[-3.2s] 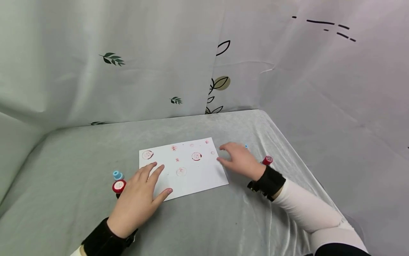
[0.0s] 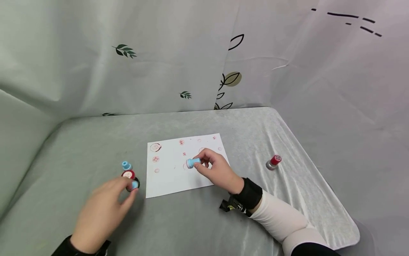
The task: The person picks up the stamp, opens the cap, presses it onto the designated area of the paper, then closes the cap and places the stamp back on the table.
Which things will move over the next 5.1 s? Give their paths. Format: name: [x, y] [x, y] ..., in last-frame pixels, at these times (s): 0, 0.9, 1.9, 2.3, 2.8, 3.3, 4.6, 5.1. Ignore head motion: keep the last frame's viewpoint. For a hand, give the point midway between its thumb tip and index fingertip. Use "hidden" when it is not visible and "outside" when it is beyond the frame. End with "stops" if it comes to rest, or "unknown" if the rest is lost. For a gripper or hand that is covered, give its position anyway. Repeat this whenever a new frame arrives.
small light blue stamp: [193, 162] [208, 148] [212, 145] [213, 143] [208, 154] [208, 158] [207, 148] [208, 144]
light blue stamp cap: [135, 184] [117, 202] stops
left hand: [129, 194] [113, 210] [195, 186] [203, 185] [203, 185] [203, 185] [205, 185] [207, 186]
right hand: [192, 165] [207, 151] [210, 147] [210, 146] [206, 156] [205, 162] [205, 150] [205, 145]

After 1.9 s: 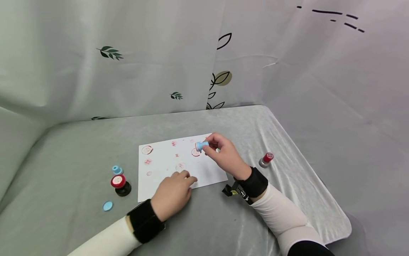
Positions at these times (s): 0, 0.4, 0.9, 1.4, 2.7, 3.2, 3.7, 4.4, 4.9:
small light blue stamp: [201, 145] [202, 144] [199, 155] [200, 159] [198, 149] [198, 145] stops
light blue stamp cap: [107, 206] [107, 206] [107, 206] [107, 206] [107, 206] [107, 206] [107, 206] [107, 202] [118, 207]
left hand: [187, 187] [196, 186] [196, 186] [196, 187] [197, 186] [199, 187] [164, 191] [103, 209] [117, 212]
right hand: [200, 148] [201, 146] [198, 157] [198, 163] [197, 151] [195, 146] stops

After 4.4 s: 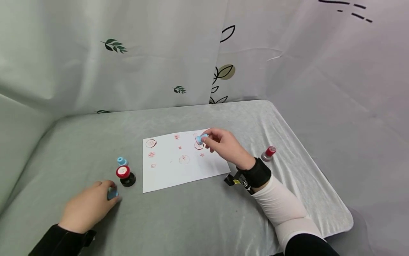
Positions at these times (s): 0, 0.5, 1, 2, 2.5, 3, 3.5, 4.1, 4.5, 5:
small light blue stamp: [201, 139] [202, 138] [196, 146] [188, 156] [187, 153] [185, 155] [154, 156] [105, 171] [107, 175] [107, 176]
light blue stamp cap: [112, 193] [123, 198] [172, 169] [182, 160] [182, 158] [182, 158] [152, 159] hidden hidden hidden
left hand: [109, 200] [122, 202] [171, 174] [180, 163] [178, 161] [181, 158] [150, 159] [102, 175] [104, 180] [101, 169]
right hand: [198, 141] [199, 140] [193, 148] [185, 160] [184, 156] [184, 157] [189, 149] [195, 146] stops

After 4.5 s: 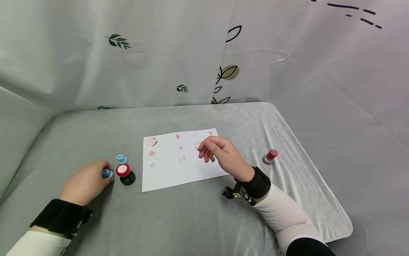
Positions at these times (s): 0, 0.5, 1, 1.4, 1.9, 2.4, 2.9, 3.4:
left hand: [104, 178] [101, 167] [132, 156] [166, 160] [168, 164] [168, 166] [169, 167] unknown
right hand: [198, 148] [199, 148] [202, 145] [201, 144] [188, 162] [220, 154] [266, 152] unknown

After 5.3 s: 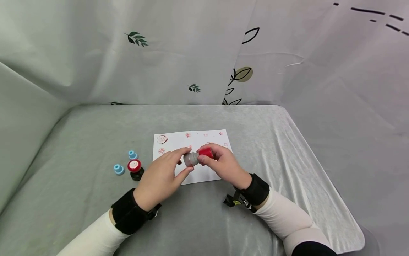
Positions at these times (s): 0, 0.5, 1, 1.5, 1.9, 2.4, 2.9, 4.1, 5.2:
red and gray stamp: [201, 156] [212, 148] [214, 148] [216, 148] [218, 148] [219, 147] [223, 142] [227, 141] [232, 151]
translucent gray stamp cap: [189, 160] [178, 159] [132, 178] [126, 185] stops
left hand: [188, 161] [175, 162] [129, 183] [120, 193] [118, 196] [127, 200] [187, 182] [207, 173] [207, 174]
right hand: [196, 157] [207, 148] [209, 147] [212, 147] [213, 147] [215, 146] [218, 140] [220, 141] [228, 151]

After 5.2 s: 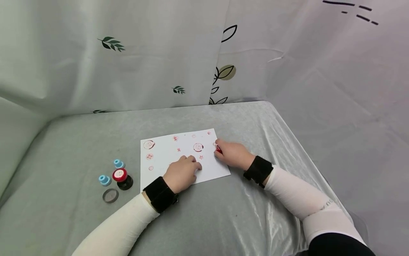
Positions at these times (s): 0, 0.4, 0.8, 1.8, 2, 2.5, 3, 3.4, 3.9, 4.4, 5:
red and gray stamp: [219, 150] [219, 149] [219, 148] [207, 138] [208, 138] [210, 138] [212, 138] [214, 138] [214, 138] [206, 147] [196, 159]
translucent gray stamp cap: [111, 196] [111, 196] [111, 196] [111, 196] [111, 196] [111, 196] [111, 196] [110, 195] [120, 203] [168, 181] [185, 168]
left hand: [194, 175] [194, 176] [194, 176] [194, 176] [194, 177] [160, 193] [103, 214] [103, 205] [117, 209] [166, 185] [184, 164]
right hand: [215, 151] [213, 148] [213, 148] [205, 135] [205, 135] [209, 135] [210, 135] [212, 135] [212, 135] [203, 144] [192, 157]

